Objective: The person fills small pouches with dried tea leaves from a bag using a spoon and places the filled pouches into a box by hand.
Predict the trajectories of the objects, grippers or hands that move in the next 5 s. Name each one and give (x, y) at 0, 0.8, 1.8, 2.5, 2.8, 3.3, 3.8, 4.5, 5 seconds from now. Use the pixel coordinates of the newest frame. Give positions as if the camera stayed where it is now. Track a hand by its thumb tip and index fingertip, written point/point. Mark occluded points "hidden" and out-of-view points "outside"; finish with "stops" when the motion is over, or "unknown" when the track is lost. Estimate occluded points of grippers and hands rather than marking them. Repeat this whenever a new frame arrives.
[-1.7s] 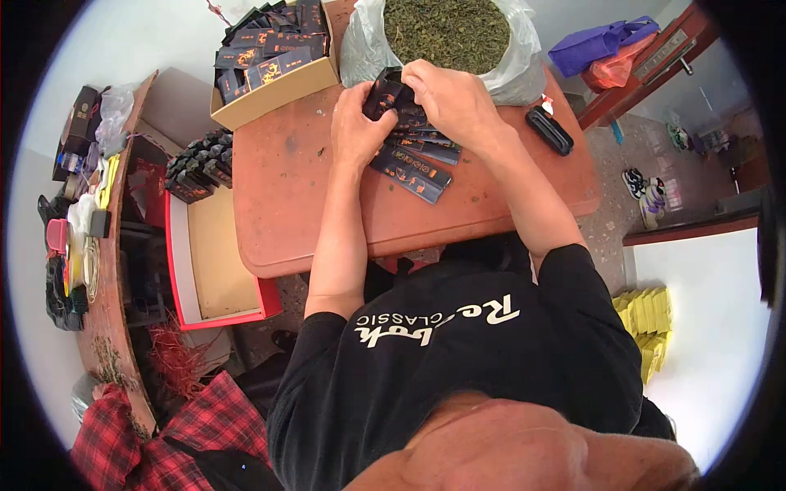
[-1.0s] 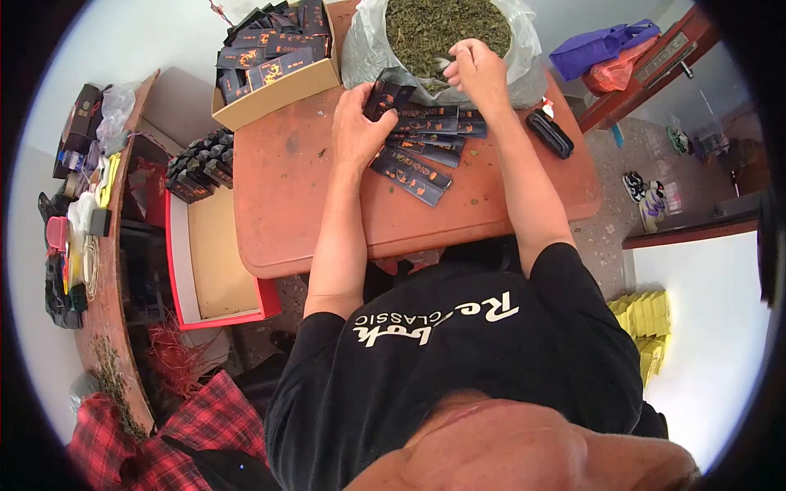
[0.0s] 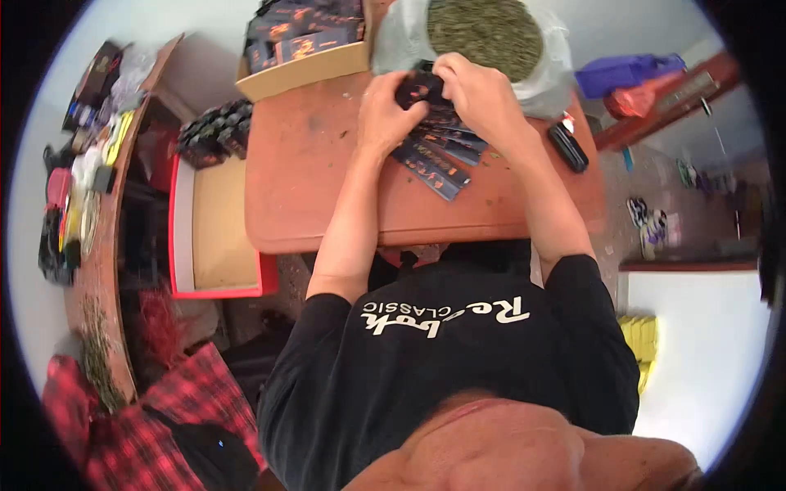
metal spoon: (511, 59) (532, 56) (507, 59) (509, 60) hidden hidden hidden (489, 81) (469, 95)
black tea pouch: (419, 88) (199, 145) (221, 147) hidden hidden hidden hidden hidden hidden
black tea pouch: (432, 168) (432, 168) (432, 168) (432, 168) (432, 168) (432, 170) (432, 171) (405, 90) (418, 97)
left hand: (422, 106)/(408, 78) (221, 149)/(198, 143) (236, 153)/(212, 154) (233, 142)/(220, 130) (403, 176)/(428, 145) unknown
right hand: (446, 71)/(440, 67) (566, 70)/(559, 62) (542, 63)/(532, 59) (545, 68)/(534, 62) (546, 67)/(533, 62) unknown

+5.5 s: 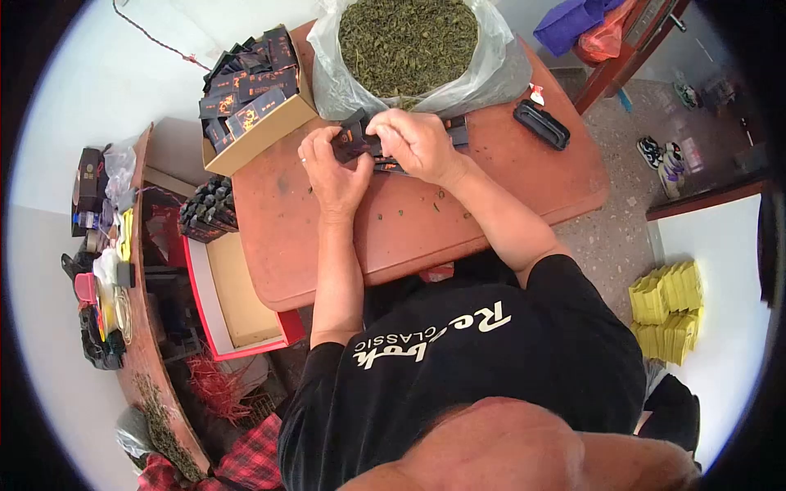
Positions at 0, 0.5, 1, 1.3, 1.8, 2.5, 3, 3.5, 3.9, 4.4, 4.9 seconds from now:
metal spoon: (383, 126) (373, 129) (367, 133) (370, 135) (373, 125) (373, 125) (376, 131) hidden hidden hidden hidden
black tea pouch: (352, 139) (346, 140) (343, 145) (351, 143) (348, 138) (349, 135) (350, 145) (353, 140) (343, 138) (338, 141) (336, 141)
right hand: (379, 127)/(374, 128) (390, 113)/(383, 115) (383, 112)/(375, 122) (380, 120)/(376, 123) (396, 117)/(385, 117) (394, 126)/(388, 122) (395, 123)/(391, 125) (402, 124)/(397, 123) (392, 143)/(390, 139) (387, 147)/(386, 144) (387, 153)/(389, 147)

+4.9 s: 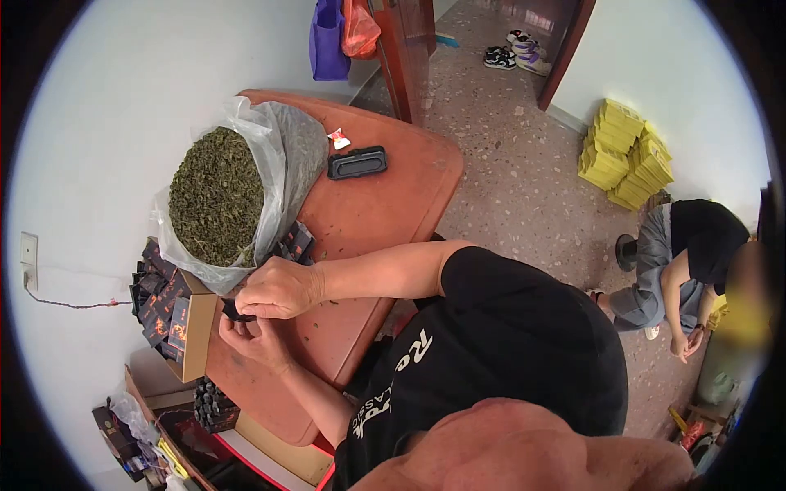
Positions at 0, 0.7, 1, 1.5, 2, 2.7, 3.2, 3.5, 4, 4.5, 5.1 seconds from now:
black tea pouch: (236, 311) (235, 312) (235, 313) (236, 313) (236, 312) (241, 306) (243, 305) (248, 308) (248, 304) (253, 300) (253, 300)
left hand: (253, 309)/(224, 312) (256, 307)/(226, 311) (258, 307)/(224, 312) (260, 307)/(226, 310) (260, 307)/(227, 309) (261, 308)/(231, 309) (262, 305)/(229, 307) (266, 305)/(235, 305) (268, 302)/(236, 303) (271, 303)/(241, 301) (265, 306)/(236, 296)
right hand: (249, 315)/(249, 308) (252, 322)/(252, 316) (252, 324)/(251, 318) (253, 327)/(253, 321) (254, 329)/(252, 321) (245, 312)/(243, 306) (246, 302)/(242, 297) (243, 296)/(245, 294) (246, 296)/(246, 292) (241, 278)/(249, 284) (243, 288)/(243, 287)

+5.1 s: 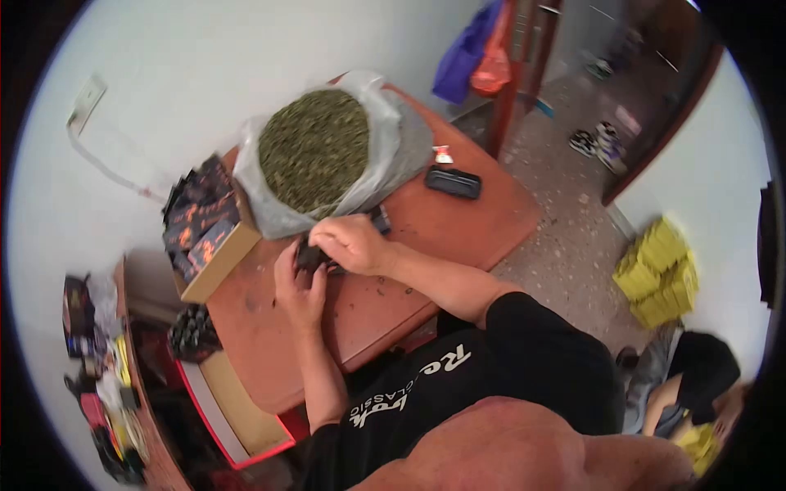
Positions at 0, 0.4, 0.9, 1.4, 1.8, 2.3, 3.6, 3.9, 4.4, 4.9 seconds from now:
right hand: (319, 238)/(317, 237) (320, 231)/(318, 233) (322, 230)/(318, 231) (331, 223)/(327, 224) (320, 233)/(319, 232) (327, 211)/(322, 220) (323, 228)/(323, 230) (321, 219)/(320, 227) (320, 231)/(319, 228) (320, 231)/(318, 230)

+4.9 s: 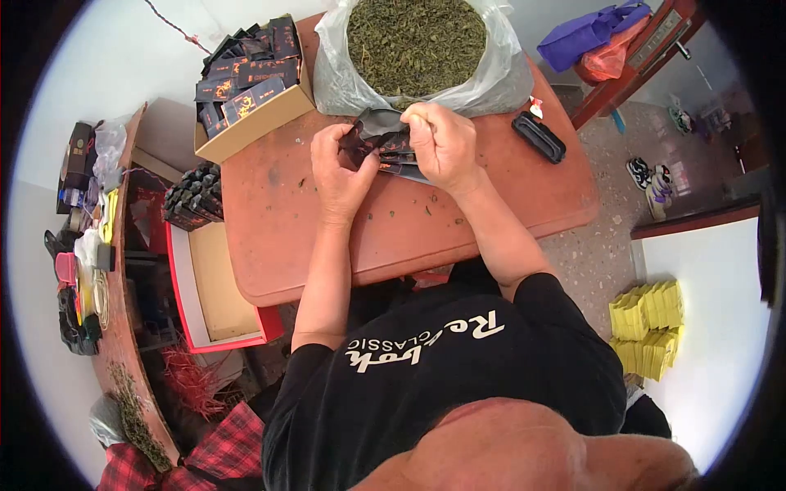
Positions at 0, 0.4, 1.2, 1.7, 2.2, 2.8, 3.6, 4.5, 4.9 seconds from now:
metal spoon: (389, 122) (395, 114) hidden hidden (441, 56) (409, 73) hidden (433, 59) (410, 71)
black tea pouch: (361, 142) (358, 138) (352, 126) (365, 107) (374, 108) (376, 107) (376, 110) stops
left hand: (370, 152)/(350, 131) (368, 151)/(348, 129) (360, 140)/(336, 124) (374, 120)/(350, 106) (383, 122)/(358, 105) stops
right hand: (412, 116)/(408, 115) (425, 103)/(418, 106) (430, 46)/(435, 45) (429, 51)/(427, 57) (459, 40)/(446, 46) (420, 46)/(413, 57) (439, 47)/(444, 66) (450, 36)/(438, 47) (420, 51)/(414, 60)

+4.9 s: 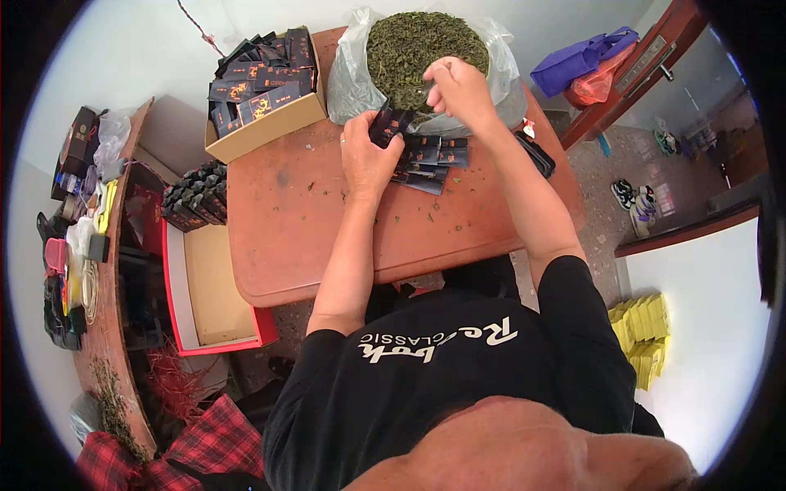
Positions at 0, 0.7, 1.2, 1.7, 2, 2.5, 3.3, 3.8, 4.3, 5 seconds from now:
metal spoon: (425, 88) (450, 86) (436, 85) (430, 87) hidden hidden (459, 97) (465, 94) (458, 101) (468, 96)
black tea pouch: (389, 125) (382, 118) (386, 120) (388, 123) (388, 119) (386, 114) (172, 234) (192, 217) (193, 220) hidden
left hand: (396, 137)/(375, 117) (390, 131)/(367, 116) (391, 133)/(370, 116) (394, 136)/(373, 117) (395, 138)/(373, 117) (392, 133)/(371, 113) (185, 232)/(170, 238) (203, 217)/(189, 222) (208, 223)/(189, 227) (312, 178)/(307, 158)
right hand: (436, 71)/(429, 79) (462, 60)/(463, 65) (456, 71)/(444, 74) (448, 67)/(435, 75) (410, 83)/(408, 86) (415, 95)/(409, 85) (501, 98)/(488, 93) (501, 95)/(491, 93) (497, 100)/(484, 97) (505, 100)/(491, 95)

